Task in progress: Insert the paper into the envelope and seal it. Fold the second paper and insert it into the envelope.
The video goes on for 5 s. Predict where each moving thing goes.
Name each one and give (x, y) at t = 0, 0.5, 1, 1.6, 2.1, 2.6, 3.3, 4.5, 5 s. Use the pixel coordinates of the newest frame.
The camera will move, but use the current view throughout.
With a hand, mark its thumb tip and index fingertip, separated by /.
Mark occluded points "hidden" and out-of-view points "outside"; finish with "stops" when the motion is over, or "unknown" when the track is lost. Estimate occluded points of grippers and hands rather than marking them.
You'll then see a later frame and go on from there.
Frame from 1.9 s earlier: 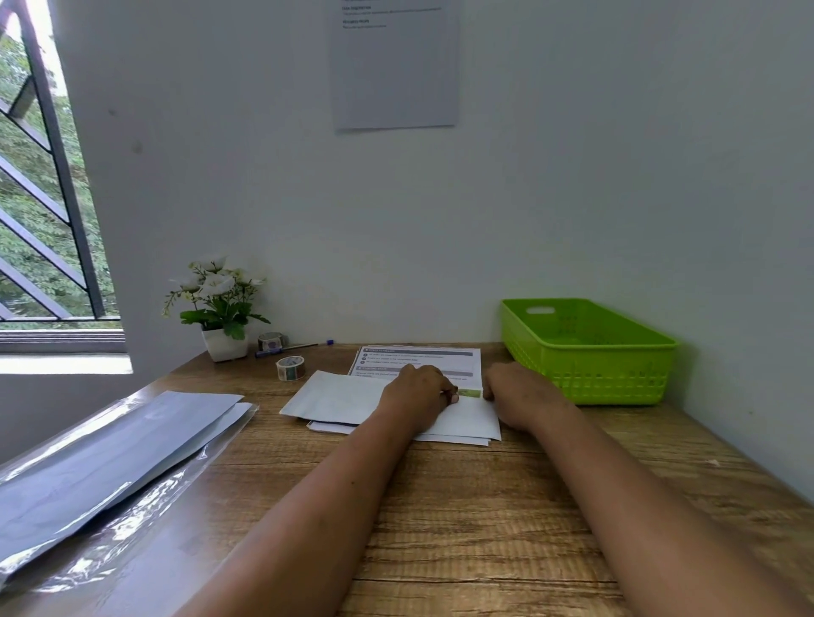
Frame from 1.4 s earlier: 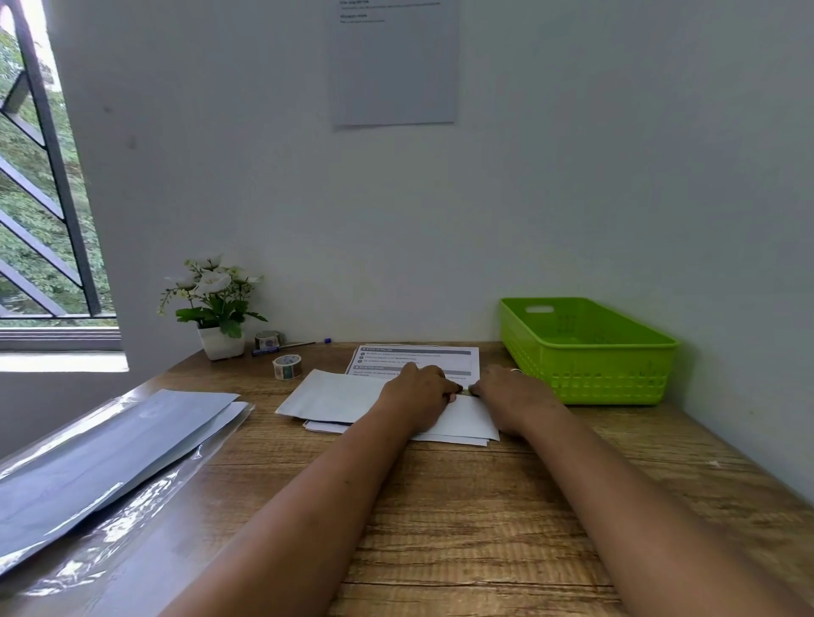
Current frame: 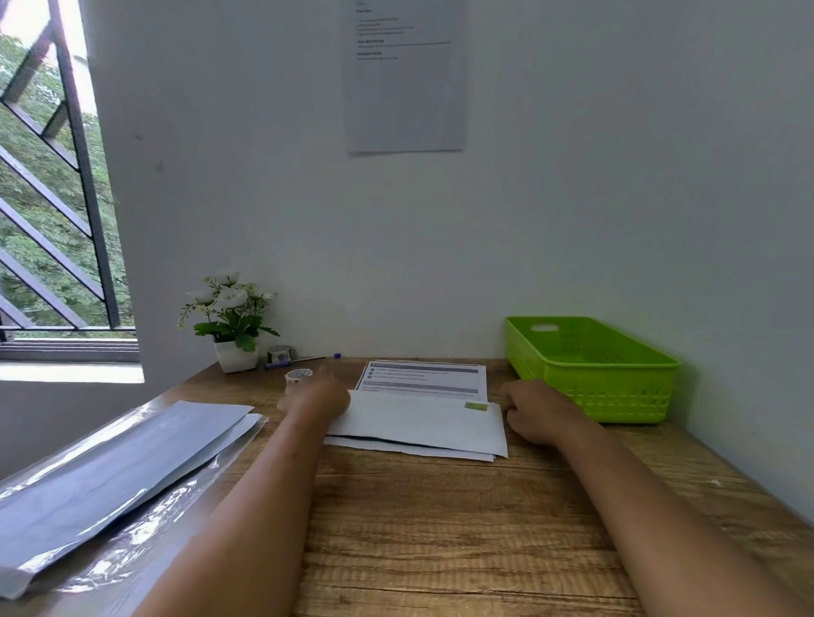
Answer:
white envelope with green stamp: (404, 420) (398, 338) (450, 332) (567, 330) (592, 347) (585, 361) (605, 359) stops
printed paper sheet: (420, 385) (420, 385) (420, 385) (420, 385) (420, 385) (420, 385) (431, 403) (425, 397) (422, 372)
left hand: (333, 397)/(324, 378) (312, 343)/(337, 329) (425, 345)/(440, 323) (534, 398)/(529, 359) (519, 403)/(515, 359) (492, 397)/(490, 365) (415, 410)/(375, 381) (424, 412)/(383, 378) (398, 357)/(351, 314)
right hand: (514, 407)/(508, 411) (491, 372)/(510, 340) (474, 323)/(450, 338) (592, 342)/(590, 339) (612, 314)/(637, 315) (618, 330)/(632, 348) (450, 419)/(456, 406) (463, 375)/(474, 348) (481, 338)/(486, 294)

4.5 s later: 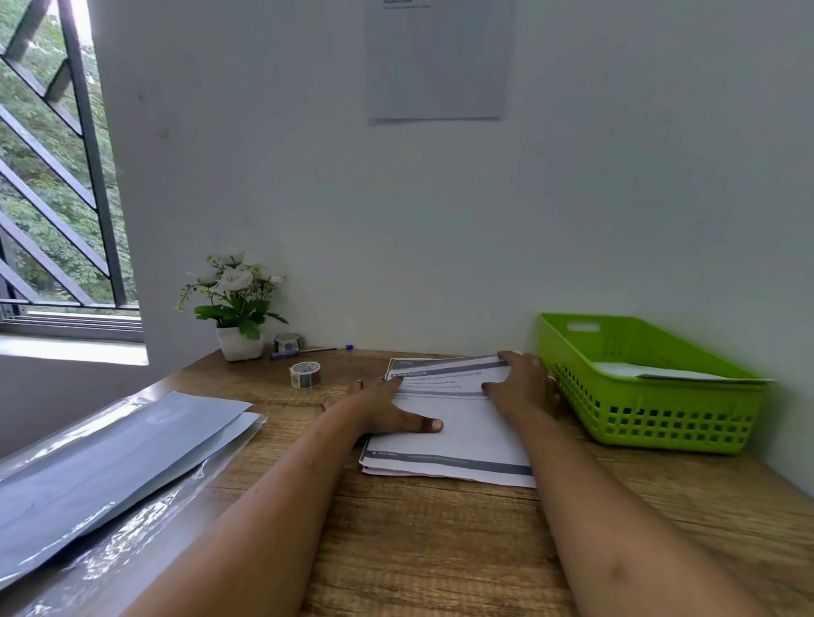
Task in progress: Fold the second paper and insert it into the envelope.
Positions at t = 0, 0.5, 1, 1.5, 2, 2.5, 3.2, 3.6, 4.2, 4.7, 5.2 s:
printed paper sheet: (454, 420) (457, 397) (450, 412) (457, 410) (446, 433) (457, 419) (447, 409) (443, 412) (453, 405) (446, 384) (442, 390)
left hand: (445, 423)/(399, 376) (417, 355)/(364, 304) (410, 351)/(397, 314) (399, 336)/(397, 335) (423, 335)/(432, 330) (394, 345)/(412, 337) (359, 321)/(386, 348) (391, 364)/(370, 348) (383, 364)/(390, 343) (372, 363)/(383, 355) (382, 363)/(395, 336)
right hand: (489, 378)/(503, 348) (516, 339)/(524, 287) (528, 347)/(520, 292) (513, 331)/(522, 319) (469, 361)/(460, 353) (532, 354)/(504, 337) (532, 361)/(503, 347) (540, 399)/(492, 390) (508, 393)/(518, 343) (521, 378)/(507, 370) (532, 353)/(503, 340)

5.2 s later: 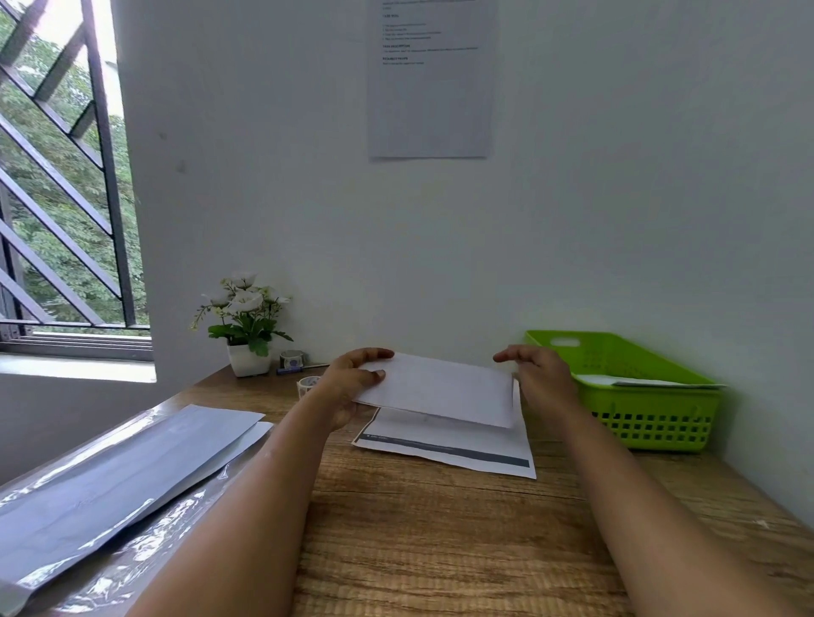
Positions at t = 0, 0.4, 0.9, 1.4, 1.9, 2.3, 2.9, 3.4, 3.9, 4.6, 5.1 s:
printed paper sheet: (440, 388) (437, 374) (463, 367) (456, 367) (458, 355) (433, 353) (447, 424) (445, 425) (423, 440) (485, 447) (453, 436)
plain white envelope: (130, 478) (130, 478) (130, 478) (130, 478) (130, 478) (130, 478) (130, 478) (130, 478) (87, 499) (112, 477) (313, 352)
left hand: (384, 375)/(395, 351) (405, 353)/(418, 330) (390, 339)/(395, 341) (458, 367)/(449, 352) (418, 345)/(426, 340) (394, 352)/(401, 343) (349, 380)/(380, 368) (313, 399)/(314, 385) (293, 423)/(247, 403) (161, 454)/(111, 424) (272, 328)/(257, 315)
right hand: (517, 364)/(492, 354) (463, 352)/(454, 353) (493, 356)/(482, 359) (470, 352)/(462, 358) (505, 352)/(492, 353) (515, 338)/(509, 332) (494, 390)/(451, 389) (495, 404)/(461, 415) (433, 404)/(401, 400) (401, 426)/(372, 423) (373, 375)/(370, 356)

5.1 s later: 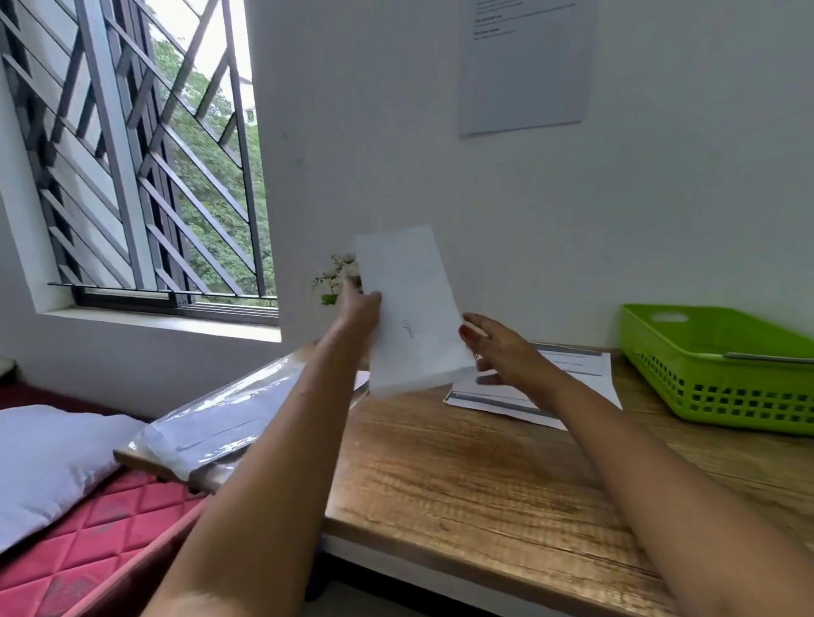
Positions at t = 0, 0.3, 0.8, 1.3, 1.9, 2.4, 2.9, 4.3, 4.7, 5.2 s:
printed paper sheet: (560, 380) (560, 380) (560, 380) (560, 380) (560, 380) (560, 380) (560, 380) (535, 374) (547, 395) (557, 355)
plain white envelope: (410, 309) (466, 311) (465, 298) (489, 341) (491, 354) (492, 354) (491, 347) (483, 347) (491, 357) (498, 356)
left hand: (374, 293)/(361, 283) (446, 321)/(420, 294) (472, 334)/(466, 316) (474, 342)/(476, 329) (511, 396)/(507, 378) (519, 392)/(512, 383) (515, 387)/(507, 372) (471, 344)/(472, 326) (482, 356)/(476, 339) (487, 361)/(486, 352)
right hand: (459, 332)/(457, 318) (498, 353)/(503, 322) (516, 336)/(525, 317) (526, 363)/(513, 364) (542, 392)/(537, 385) (541, 393)/(540, 390) (528, 352)/(528, 355) (557, 368)/(569, 351) (545, 400)/(585, 386) (578, 358)/(587, 333)

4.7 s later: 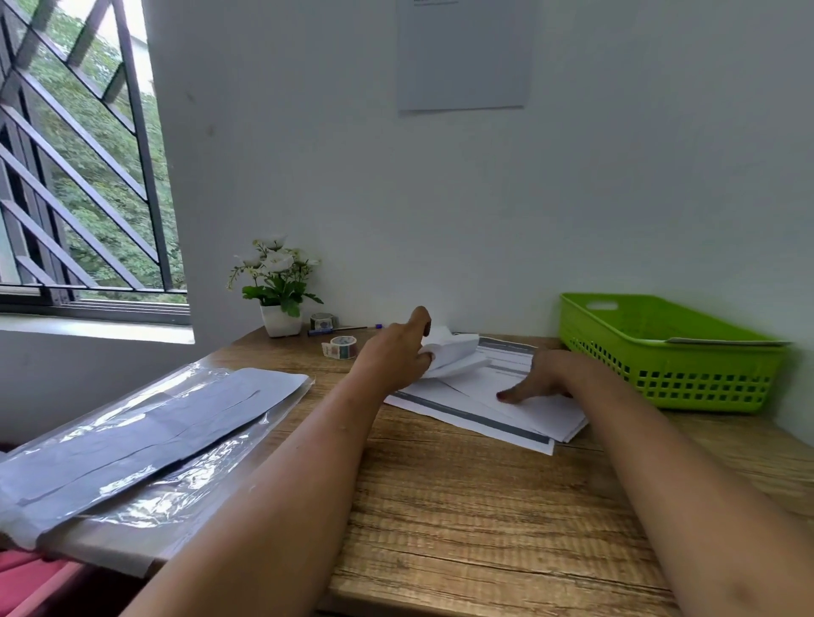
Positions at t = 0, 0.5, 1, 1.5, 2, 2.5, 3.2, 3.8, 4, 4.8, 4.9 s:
printed paper sheet: (518, 396) (527, 348) (546, 320) (566, 337) (556, 352) (523, 350) (510, 317) (510, 315) hidden hidden hidden
plain white envelope: (446, 354) (452, 353) (456, 351) (447, 341) (455, 347) (464, 345) (472, 346) (479, 363) (480, 361) (487, 351) (491, 351)
left hand: (430, 351)/(423, 333) (435, 356)/(434, 346) (448, 352)/(438, 344) (453, 347)/(444, 366) (461, 355)/(460, 362) (471, 346)/(466, 355) (469, 334)/(475, 343) (483, 341)/(486, 352) (482, 342)/(484, 355) (460, 400)/(463, 388) (456, 397)/(459, 390)
right hand: (496, 395)/(532, 377) (527, 349)/(533, 323) (534, 344)/(512, 340) (543, 379)/(525, 384) (546, 371)/(527, 377) (497, 334)/(509, 345) (489, 348)/(507, 340) (483, 347)/(483, 325) (483, 342)/(484, 329) (469, 407)/(478, 392) (462, 411)/(472, 395)

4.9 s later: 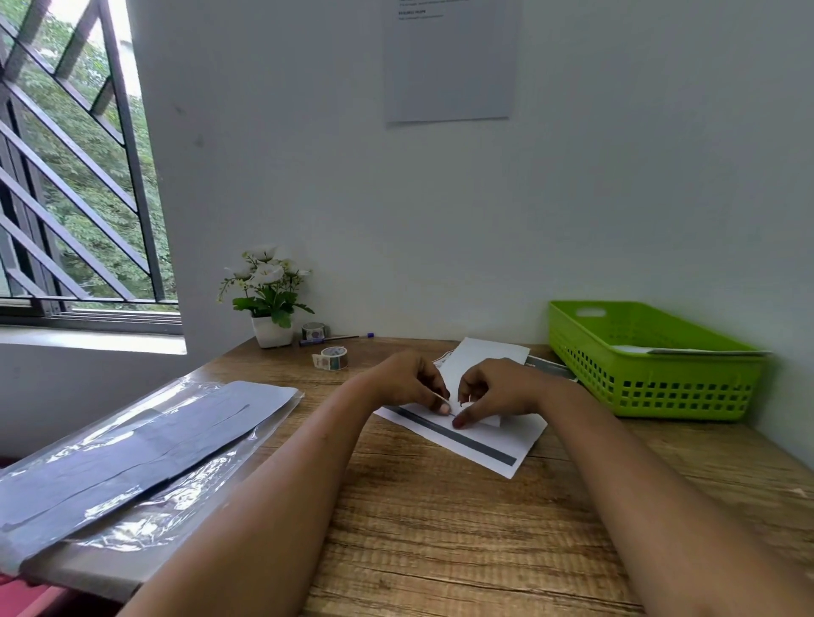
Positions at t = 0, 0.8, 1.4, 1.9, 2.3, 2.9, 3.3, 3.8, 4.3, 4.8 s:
plain white envelope: (478, 363) (475, 369) (475, 371) (478, 367) (469, 381) (480, 379) (468, 383) (473, 380) (466, 341) (431, 357)
left hand: (445, 409)/(448, 401) (448, 382)/(451, 395) (437, 402)/(449, 394) (426, 402)/(443, 397) (419, 399)/(431, 393) (465, 409)/(446, 388) (417, 399)/(397, 386) (436, 391)/(397, 390) (424, 322)/(426, 319) (375, 375)/(390, 373)
right hand: (450, 423)/(460, 407) (472, 401)/(460, 408) (458, 412)/(455, 406) (435, 411)/(450, 405) (486, 429)/(483, 412) (492, 430)/(488, 407) (492, 430)/(486, 405) (493, 431)/(487, 407) (462, 390)/(466, 348) (524, 342)/(523, 351)

